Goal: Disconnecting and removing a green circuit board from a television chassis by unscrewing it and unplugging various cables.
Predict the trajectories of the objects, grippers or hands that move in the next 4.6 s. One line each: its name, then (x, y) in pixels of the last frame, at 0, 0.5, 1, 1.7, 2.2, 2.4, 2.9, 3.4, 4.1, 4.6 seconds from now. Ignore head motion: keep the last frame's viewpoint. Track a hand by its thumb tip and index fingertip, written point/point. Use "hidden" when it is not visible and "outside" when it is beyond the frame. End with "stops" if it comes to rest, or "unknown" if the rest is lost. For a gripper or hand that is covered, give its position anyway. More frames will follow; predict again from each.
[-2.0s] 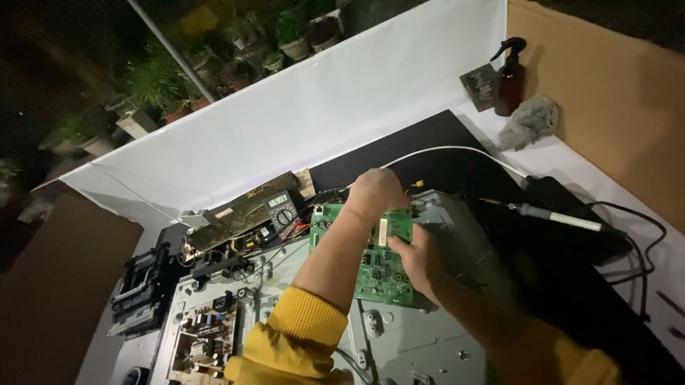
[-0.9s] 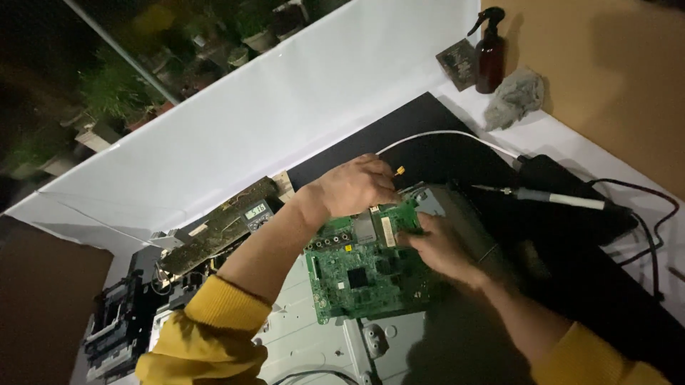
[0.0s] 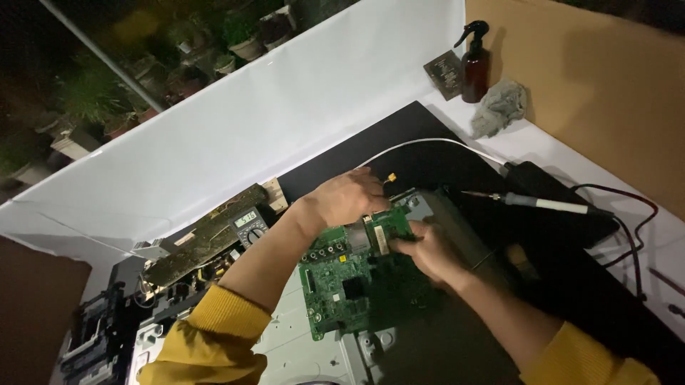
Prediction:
left hand: (374, 216)/(382, 207) (377, 205)/(387, 210) (376, 205)/(380, 207) (373, 205)/(380, 205) (371, 200)/(367, 196) (379, 204)/(377, 201) (379, 223)/(381, 204) (376, 219)/(378, 221) stops
right hand: (393, 240)/(391, 232) (398, 241)/(395, 219) (400, 241)/(397, 225) (399, 243)/(396, 231) (396, 234)/(397, 215) (394, 234)/(396, 215) (410, 214)/(405, 204) (402, 223)/(401, 207) (403, 222)/(398, 208) (407, 225)/(404, 207)

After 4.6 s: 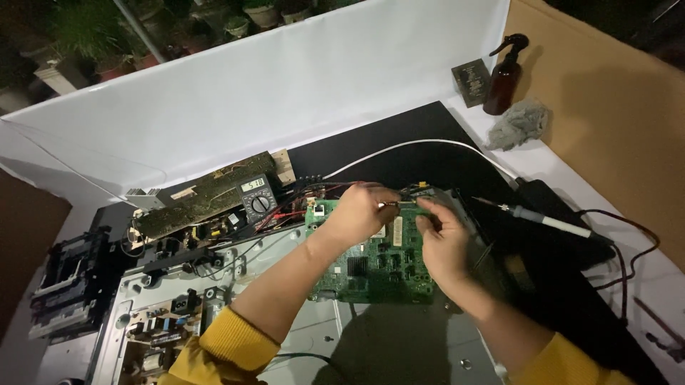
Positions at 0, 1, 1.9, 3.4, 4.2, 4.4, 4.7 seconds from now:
left hand: (394, 209)/(399, 205) (397, 211)/(396, 211) (396, 204)/(399, 207) (390, 209)/(395, 206) (386, 203)/(387, 207) stops
right hand: (420, 217)/(420, 199) (419, 216)/(418, 199) (418, 214)/(417, 195) (410, 203)/(405, 206) stops

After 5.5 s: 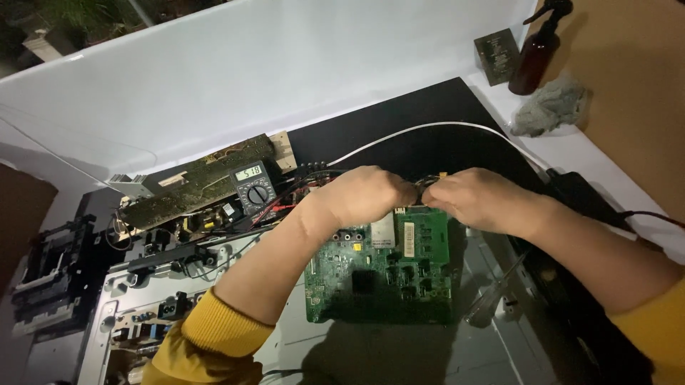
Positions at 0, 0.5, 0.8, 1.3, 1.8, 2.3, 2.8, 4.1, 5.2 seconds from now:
left hand: (403, 193)/(402, 204) (399, 195)/(403, 205) (399, 195)/(404, 205) (398, 193)/(406, 202) (407, 202)/(401, 202) (402, 199)/(388, 200) (404, 202)/(383, 207) (401, 204)/(390, 208) (401, 209)/(392, 211)
right hand: (430, 204)/(427, 200) (428, 205)/(422, 202) (428, 204)/(423, 201) (427, 201)/(422, 202) (427, 201)/(423, 201) (421, 207)/(439, 212) (415, 200)/(433, 211) (421, 192)/(433, 206) (481, 233)/(475, 231)

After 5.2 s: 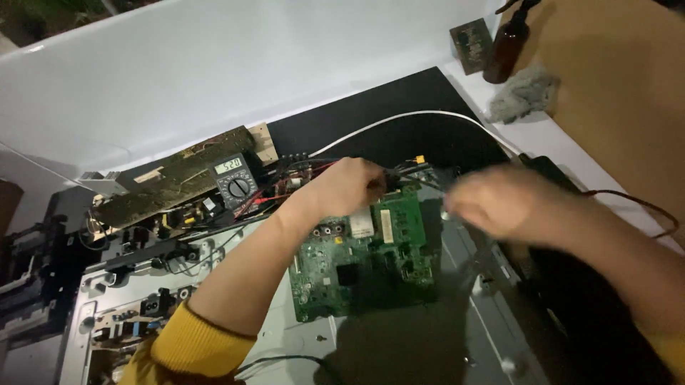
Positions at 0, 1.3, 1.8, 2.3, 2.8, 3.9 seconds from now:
green circuit board: (362, 256) (362, 256) (362, 256) (362, 256) (361, 261) (365, 270)
clear-handled screwdriver: (469, 267) (419, 164) (411, 163) (402, 167) (443, 149) (462, 216)
left hand: (381, 197)/(373, 200) (384, 183)/(381, 193) (382, 187)/(382, 194) (396, 191)/(379, 195) (382, 198)/(389, 201) (389, 219)/(388, 221)
right hand: (457, 217)/(452, 216) (411, 167)/(414, 161) (407, 161)/(405, 159) (394, 166)/(396, 166) (444, 150)/(444, 140) (474, 223)/(463, 208)

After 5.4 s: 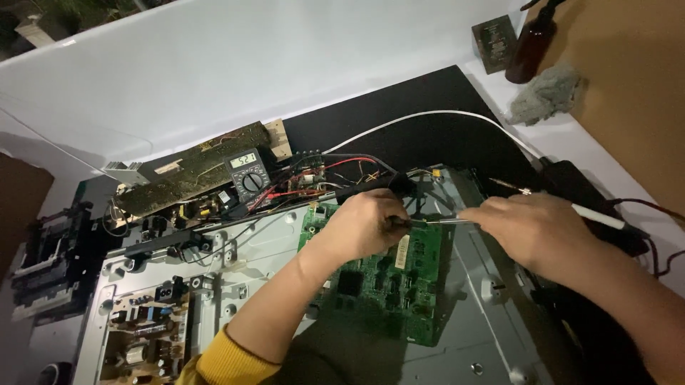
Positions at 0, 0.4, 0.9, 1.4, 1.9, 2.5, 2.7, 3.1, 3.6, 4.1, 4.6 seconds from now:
green circuit board: (370, 273) (374, 271) (375, 268) (373, 268) (379, 271) (377, 271) (379, 264) (380, 262) (377, 293) (342, 221) (307, 253)
clear-handled screwdriver: (469, 221) (450, 216) (432, 211) (426, 195) (450, 210) (439, 205) (435, 193) (438, 186) (469, 189) (500, 176) (536, 221)
black ribbon cable: (402, 186) (402, 186) (402, 186) (402, 186) (402, 186) (409, 187) (406, 186) (406, 184) (388, 196) stops
left hand: (401, 229)/(402, 225) (399, 225)/(405, 213) (400, 219)/(406, 213) (401, 217)/(401, 209) (413, 221)/(412, 219) (411, 241)/(397, 224) (412, 233)/(397, 220) (410, 242)/(403, 227) (429, 261)/(419, 247) (360, 153)/(354, 152) (315, 151)/(303, 153)
right hand: (493, 229)/(466, 217) (457, 215)/(437, 210) (433, 204)/(424, 210) (434, 193)/(419, 187) (426, 217)/(432, 222) (402, 208)/(417, 217) (406, 201)/(418, 207) (411, 185)/(426, 191) (431, 180)/(448, 194) (460, 188)/(471, 186) (499, 229)/(508, 233)

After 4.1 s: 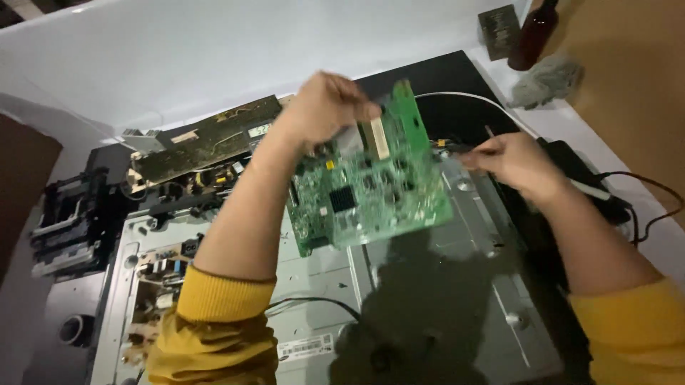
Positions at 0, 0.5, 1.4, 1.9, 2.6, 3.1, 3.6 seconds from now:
green circuit board: (364, 176) (340, 190) (209, 334) (259, 334) (482, 214) (617, 278) (472, 223)
clear-handled screwdriver: (501, 148) (530, 188) (519, 174) (553, 280) hidden hidden hidden
cable with yellow connector: (441, 142) (441, 142) (441, 142) (441, 142) (441, 142) (464, 148) (430, 112)
left hand: (382, 116)/(375, 117) (351, 105)/(338, 108) (221, 261)/(223, 256) (271, 260)/(275, 256) (421, 175)/(411, 144) (450, 170)/(467, 161) (425, 118)/(421, 123)
right hand: (464, 160)/(473, 159) (497, 197)/(504, 201) (502, 181)/(514, 169) (560, 258)/(563, 237) (567, 221)/(566, 201) outside (557, 224)/(555, 207)

